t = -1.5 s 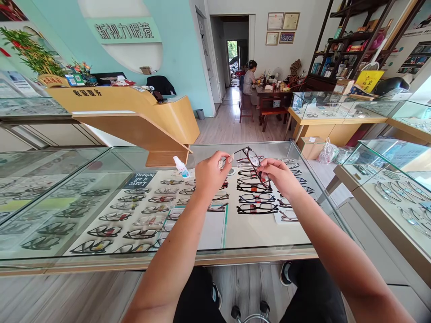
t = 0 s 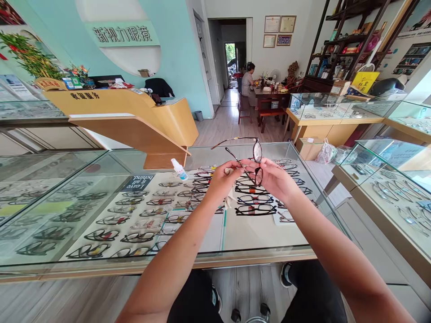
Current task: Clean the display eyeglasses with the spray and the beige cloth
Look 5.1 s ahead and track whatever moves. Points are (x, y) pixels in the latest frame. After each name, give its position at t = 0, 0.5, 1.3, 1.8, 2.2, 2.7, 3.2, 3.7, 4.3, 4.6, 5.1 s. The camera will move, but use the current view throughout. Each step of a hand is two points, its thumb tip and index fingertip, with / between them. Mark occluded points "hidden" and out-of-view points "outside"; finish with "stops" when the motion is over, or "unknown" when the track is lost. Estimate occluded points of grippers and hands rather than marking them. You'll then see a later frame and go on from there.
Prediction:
dark round-framed eyeglasses: (258, 164) (270, 156) (281, 151) (281, 153) (281, 153) (275, 153) (256, 165) (248, 172) (255, 165) (260, 160) (265, 157)
small white spray bottle: (179, 170) (179, 170) (177, 176) (174, 165) (175, 166) (212, 154) (226, 168) (230, 169) (239, 176) (206, 155) (179, 165)
beige cleaning cloth: (230, 195) (228, 195) (215, 187) stops
left hand: (244, 169)/(241, 171) (238, 168)/(234, 167) (200, 159)/(185, 148) (176, 163)/(173, 162) (183, 171)/(179, 163) (217, 154)/(216, 143) (218, 152)/(231, 170) (236, 165)/(236, 169) (249, 177)/(242, 179) (214, 155)/(213, 156) (190, 163)/(182, 159)
right hand: (260, 163)/(263, 169) (271, 155)/(271, 159) (283, 152)/(282, 153) (283, 153)/(283, 151) (284, 153)/(284, 151) (278, 153)/(281, 155) (257, 166)/(260, 170) (249, 173)/(252, 176) (258, 165)/(260, 168) (263, 161)/(266, 165) (268, 157)/(270, 161)

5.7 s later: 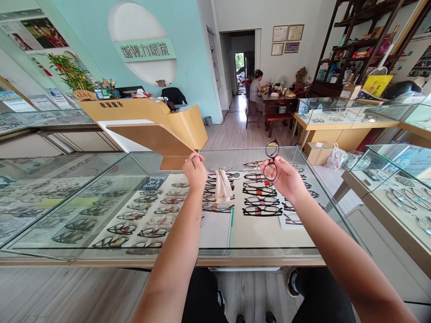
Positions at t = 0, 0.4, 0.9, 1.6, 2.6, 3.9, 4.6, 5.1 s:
dark round-framed eyeglasses: (271, 161) (271, 160) (271, 160) (270, 160) (262, 166) stops
beige cleaning cloth: (224, 186) (224, 186) (223, 186) (248, 183) (260, 193) (259, 186) (253, 190) (254, 185)
left hand: (195, 159)/(203, 160) (211, 162)/(210, 170) (221, 175)/(215, 178) (246, 164)/(247, 166) (263, 183)/(266, 171) (269, 183)/(266, 176) (260, 173)/(261, 183) (266, 178)/(263, 177)
right hand: (275, 159)/(276, 163) (274, 160)/(276, 164) (274, 160)/(276, 164) (273, 160)/(275, 164) (266, 166)/(267, 169) (265, 168)/(267, 172) (265, 169)/(266, 174) (264, 169)/(263, 175)

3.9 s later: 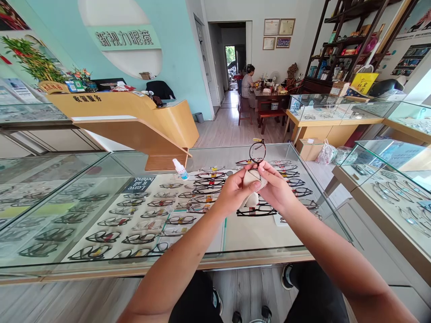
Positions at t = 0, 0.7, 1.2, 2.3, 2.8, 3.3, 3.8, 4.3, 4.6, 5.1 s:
dark round-framed eyeglasses: (257, 164) (257, 167) (255, 166) (254, 166) (260, 164) (248, 178) (249, 177) (250, 177) (248, 179) (248, 183)
beige cleaning cloth: (252, 187) (246, 191) (247, 186) (247, 188) (247, 188) (237, 185) (240, 184) (242, 186) (240, 178) (240, 190)
left hand: (263, 184)/(260, 175) (253, 173)/(255, 183) (259, 178)/(256, 176) (258, 178)/(256, 178) (241, 166)/(248, 175) (230, 161)/(237, 172) (244, 169)/(248, 167) (249, 172)/(249, 172) (250, 174)/(245, 173) (241, 165)/(241, 177)
right hand: (259, 167)/(260, 171) (258, 169)/(260, 174) (257, 169)/(257, 175) (257, 170)/(257, 174) (263, 166)/(263, 171) (249, 180)/(251, 182) (251, 177)/(253, 181) (253, 176)/(255, 181) (250, 180)/(251, 185) (250, 182)/(251, 186)

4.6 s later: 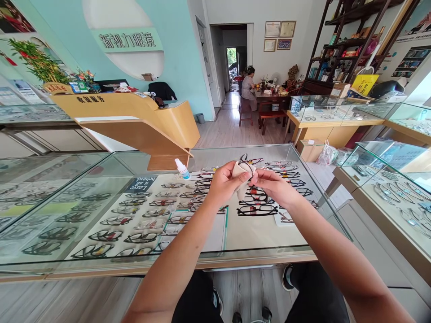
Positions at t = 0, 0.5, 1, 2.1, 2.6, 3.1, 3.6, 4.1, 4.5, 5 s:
dark round-framed eyeglasses: (250, 179) (250, 182) (249, 184) (248, 183) (251, 180) (249, 182) (260, 168) (256, 174) (250, 166) (248, 158)
beige cleaning cloth: (242, 178) (241, 189) (240, 187) (240, 189) (243, 188) (241, 188) (222, 173) (225, 169) (227, 167) (220, 166)
left hand: (252, 174)/(247, 172) (242, 165)/(242, 177) (252, 171)/(245, 173) (246, 169)/(240, 178) (250, 176)/(247, 173) (231, 159)/(235, 171) (228, 158)/(230, 163) (253, 179)/(245, 155) (245, 171)/(233, 153) (241, 163)/(223, 148)
right hand: (252, 180)/(253, 184) (252, 181)/(252, 185) (250, 180)/(246, 184) (248, 182)/(245, 188) (253, 177)/(251, 182) (252, 178)/(250, 183) (263, 164)/(262, 173) (259, 171)/(261, 179) (261, 173)/(263, 165) (262, 173)/(269, 160)

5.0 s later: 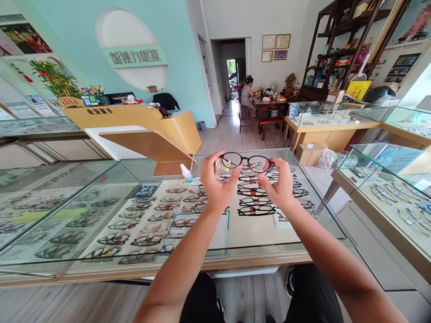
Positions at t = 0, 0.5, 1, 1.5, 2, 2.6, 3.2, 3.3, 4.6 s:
dark round-framed eyeglasses: (245, 161) (237, 104) (243, 109) (251, 105) (247, 106) (249, 107) (250, 107) (250, 107) (245, 106)
beige cleaning cloth: (221, 169) (196, 126) (201, 132) (203, 132) (203, 134) (203, 136) (204, 135) (205, 134) (211, 135)
left hand: (239, 166)/(224, 153) (233, 116)/(197, 93) (239, 125)/(207, 111) (238, 122)/(211, 104) unknown
right hand: (258, 174)/(265, 163) (261, 121)/(268, 95) (270, 126)/(276, 102) (278, 122)/(290, 100) (272, 122)/(284, 109) (273, 122)/(282, 113) (272, 125)/(278, 119) (271, 126)/(277, 120) (269, 123)/(281, 93)

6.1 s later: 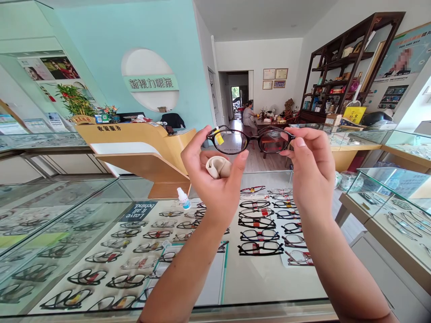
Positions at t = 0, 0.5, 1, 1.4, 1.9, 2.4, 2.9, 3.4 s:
dark round-framed eyeglasses: (253, 140) (256, 141) (255, 141) (256, 141) (258, 143) (251, 142) (263, 159) (284, 144)
beige cleaning cloth: (219, 167) (220, 166) (221, 165) (223, 164) (219, 170) (235, 184) (248, 203) (234, 173)
left hand: (252, 157)/(210, 131) (256, 159)/(216, 129) (253, 157)/(216, 131) (255, 155)/(218, 132) (254, 154)/(217, 138) (240, 143)/(224, 140) (257, 154)/(261, 160) (255, 171)/(243, 177)
right hand: (298, 142)/(292, 135) (304, 141)/(298, 137) (303, 140)/(298, 140) (305, 140)/(298, 139) (304, 141)/(296, 140) (298, 144)/(285, 135) (259, 168)/(259, 155) (278, 154)/(283, 153)

